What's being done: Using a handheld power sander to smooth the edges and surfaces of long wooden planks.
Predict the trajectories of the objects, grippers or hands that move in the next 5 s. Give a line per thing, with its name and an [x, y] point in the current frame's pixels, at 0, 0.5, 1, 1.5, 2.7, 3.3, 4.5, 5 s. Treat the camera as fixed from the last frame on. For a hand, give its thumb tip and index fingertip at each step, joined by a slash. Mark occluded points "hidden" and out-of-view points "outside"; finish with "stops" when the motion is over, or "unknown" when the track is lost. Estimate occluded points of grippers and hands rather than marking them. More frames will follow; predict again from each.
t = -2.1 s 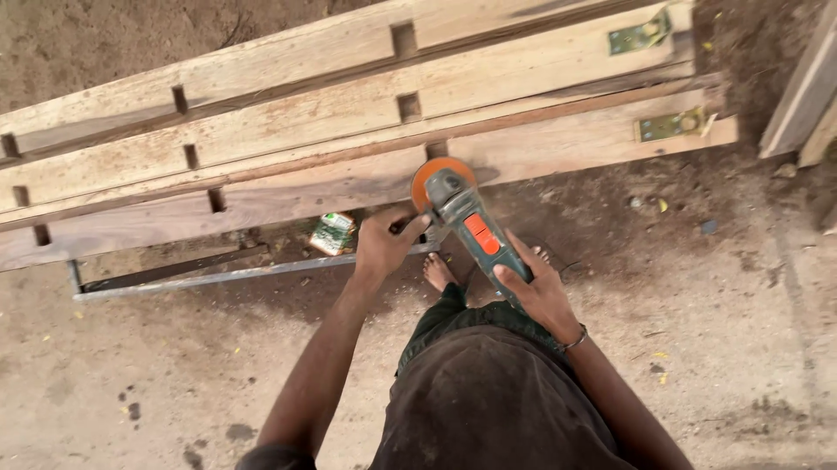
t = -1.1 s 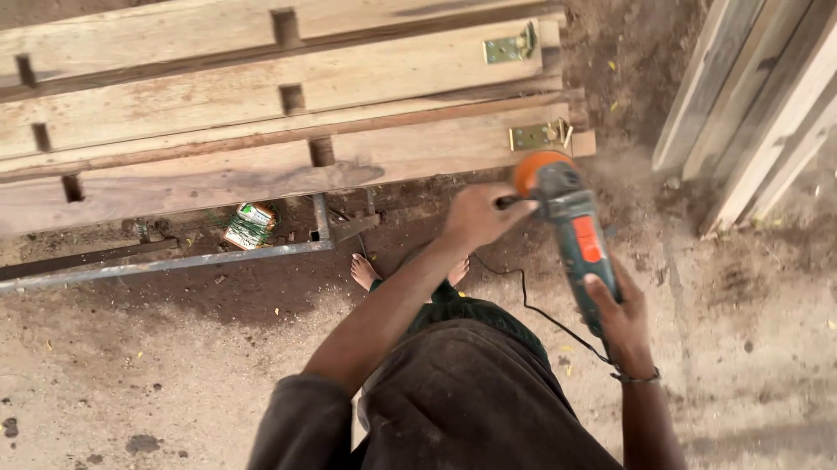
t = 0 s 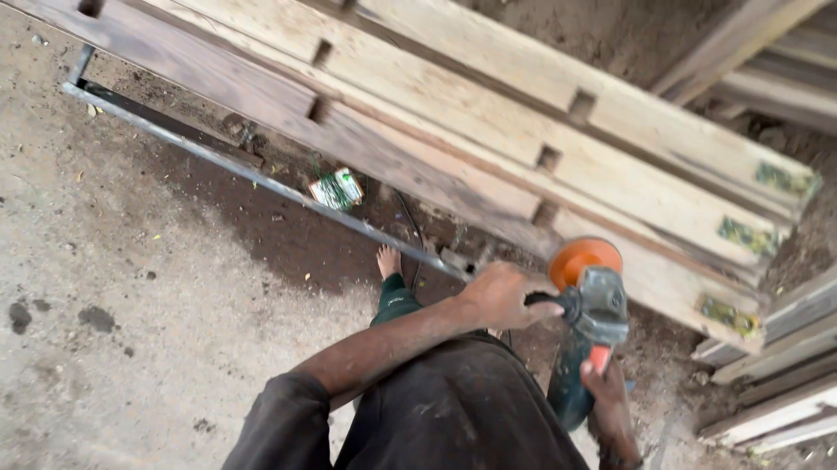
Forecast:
green power sander with orange disc: [591, 326] [591, 333] [603, 348] [609, 369] [602, 393] [580, 389] [470, 282] [347, 158]
long reddish-brown notched wooden plank: [315, 116] [315, 116] [365, 124] [367, 143] [385, 137] [382, 147] [298, 100] [298, 100]
left hand: [560, 310]/[557, 291] [455, 223]/[456, 168] [389, 180]/[407, 116] [391, 189]/[409, 133] [412, 178]/[425, 104] [416, 189]/[431, 134] [378, 198]/[384, 202] [285, 147]/[289, 150]
right hand: [590, 359]/[578, 342] [555, 355]/[567, 338] [568, 363]/[583, 348] [573, 379]/[591, 362] [565, 402]/[577, 385] [544, 394]/[560, 379] [457, 315]/[461, 303] [353, 210]/[380, 191]

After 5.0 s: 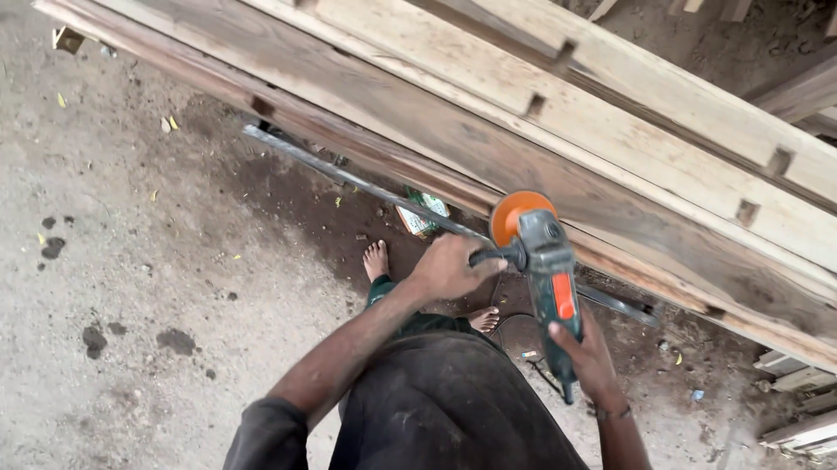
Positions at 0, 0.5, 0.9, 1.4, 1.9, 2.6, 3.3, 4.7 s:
green power sander with orange disc: [548, 274] [402, 183] [403, 183] [517, 256] [582, 295] [294, 133] [259, 134] [108, 73]
left hand: [501, 266]/[485, 258] [353, 176]/[347, 178] [356, 185]/[350, 183] [469, 248]/[460, 240] [544, 270]/[530, 263] [240, 120]/[241, 119] [206, 122]/[211, 125] [61, 79]/[74, 86]
right hand: [549, 327]/[553, 297] [420, 224]/[435, 193] [418, 224]/[433, 188] [531, 306]/[545, 267] [578, 340]/[582, 319] [302, 175]/[334, 153] [265, 171]/[300, 157] [106, 93]/[155, 92]

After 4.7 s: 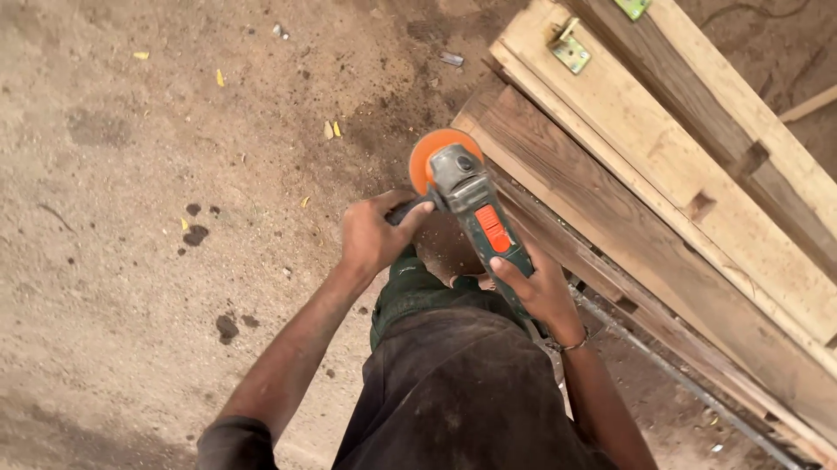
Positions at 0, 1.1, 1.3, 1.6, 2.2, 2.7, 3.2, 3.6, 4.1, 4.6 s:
green power sander with orange disc: [477, 213] [550, 270] [529, 255] [599, 326] [641, 389] [694, 445] [706, 430] [774, 462] [781, 469] [736, 446]
left hand: [428, 213]/[418, 202] [515, 266]/[507, 251] [484, 251]/[473, 237] [559, 310]/[545, 294] [620, 372]/[603, 347] [688, 426]/[670, 399] [701, 424]/[684, 407] [775, 452]/[759, 434] [785, 458]/[771, 436] [722, 437]/[710, 420]
right hand: [499, 264]/[507, 233] [557, 329]/[576, 289] [548, 322]/[562, 278] [595, 385]/[614, 345] [630, 440]/[648, 407] outside/[680, 453] outside/[703, 445] outside outside outside/[741, 462]

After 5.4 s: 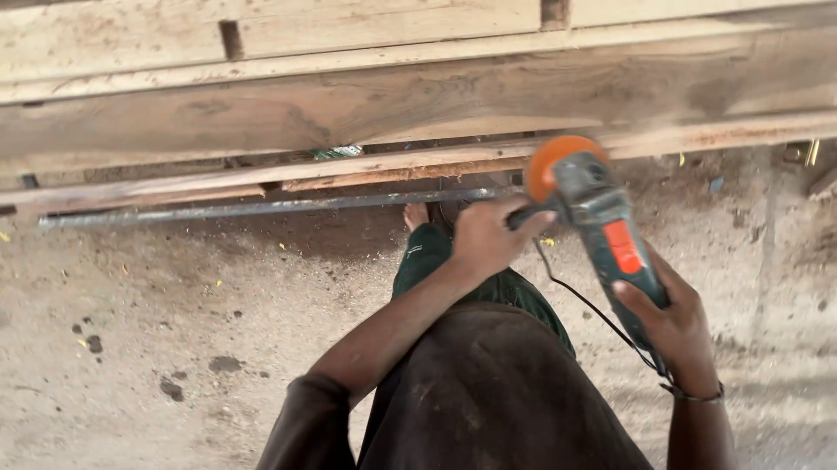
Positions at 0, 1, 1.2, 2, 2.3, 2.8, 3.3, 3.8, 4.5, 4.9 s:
green power sander with orange disc: [603, 228] [300, 209] [364, 213] [684, 218] [742, 215] [808, 214] [757, 226] outside outside [831, 241]
left hand: [546, 219]/[533, 209] [256, 239]/[258, 234] [319, 238]/[314, 232] [630, 226]/[607, 215] [691, 216]/[663, 206] [761, 200]/[727, 191] [713, 218]/[687, 210] outside/[799, 224] outside [697, 161]/[688, 136]
right hand: [613, 284]/[628, 239] [345, 248]/[351, 192] [418, 257]/[420, 200] [730, 283]/[740, 231] [780, 285]/[785, 236] [823, 279]/[827, 234] [779, 297]/[780, 252] outside outside [797, 278]/[796, 247]

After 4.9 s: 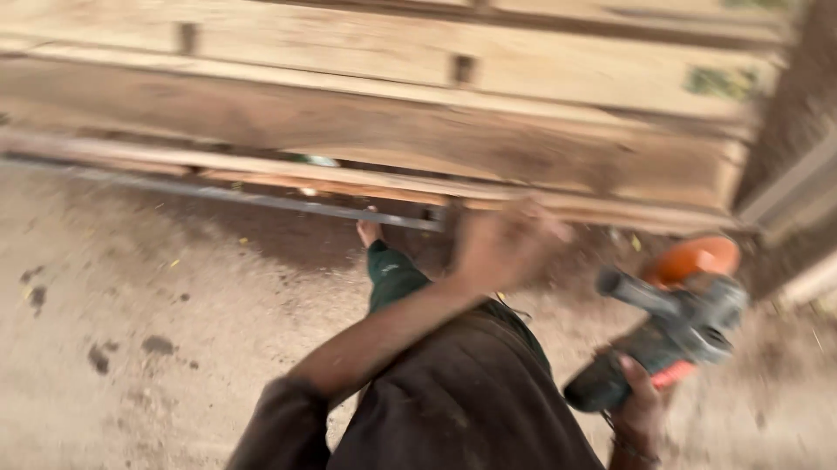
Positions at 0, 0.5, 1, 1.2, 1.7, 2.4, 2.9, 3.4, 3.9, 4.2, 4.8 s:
green power sander with orange disc: [664, 337] [618, 285] [495, 246] [485, 231] [479, 218] [351, 204] [262, 225] [162, 196] [8, 141] outside outside
long reddish-brown notched wooden plank: [196, 162] [234, 146] [222, 189] [223, 193] [196, 182] [136, 137] stops
left hand: [535, 236]/[535, 212] [210, 115]/[214, 143] [202, 185]/[226, 188] [187, 192]/[225, 201] [157, 205]/[207, 188] [199, 172]/[237, 185] [173, 222]/[184, 223] [107, 200]/[127, 203] outside outside outside
right hand: [628, 363]/[642, 335] [565, 314]/[556, 297] [455, 281]/[472, 262] [449, 267]/[466, 248] [445, 260]/[461, 240] [332, 247]/[360, 228] [289, 248]/[316, 243] [179, 217]/[206, 211] [21, 162]/[62, 154] [14, 161]/[58, 155] outside

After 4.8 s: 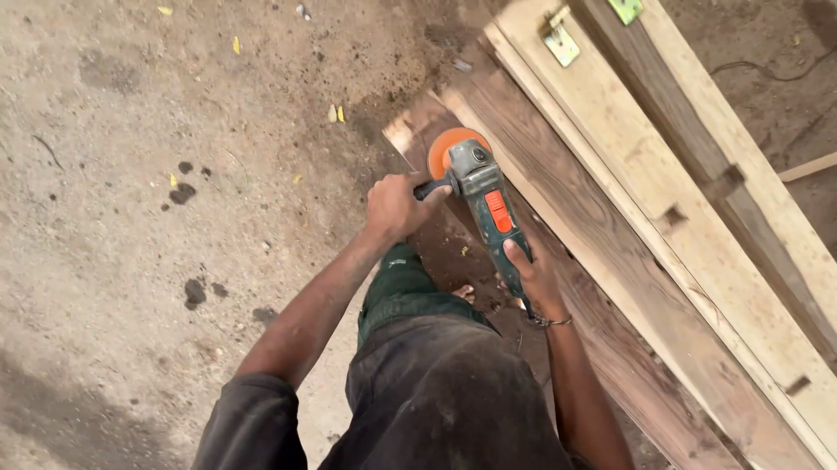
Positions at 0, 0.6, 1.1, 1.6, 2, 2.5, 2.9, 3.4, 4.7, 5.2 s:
green power sander with orange disc: [485, 198] [494, 229] [546, 297] [591, 368] [560, 318] [460, 155] [435, 157] [476, 138] [507, 287] [553, 354]
left hand: [449, 195]/[431, 184] [460, 219]/[446, 209] [516, 282]/[501, 268] [571, 342]/[551, 333] [536, 294]/[515, 283] [422, 151]/[407, 143] [393, 149]/[381, 143] [431, 131]/[421, 138] [472, 272]/[459, 259] [523, 335]/[509, 317]
right hand: [509, 245]/[508, 225] [510, 278]/[521, 255] [553, 349]/[559, 327] [591, 417]/[588, 397] [561, 361]/[552, 348] [478, 203]/[479, 191] [457, 198]/[458, 207] [497, 180]/[496, 190] [523, 336]/[527, 315] [563, 405]/[566, 382]

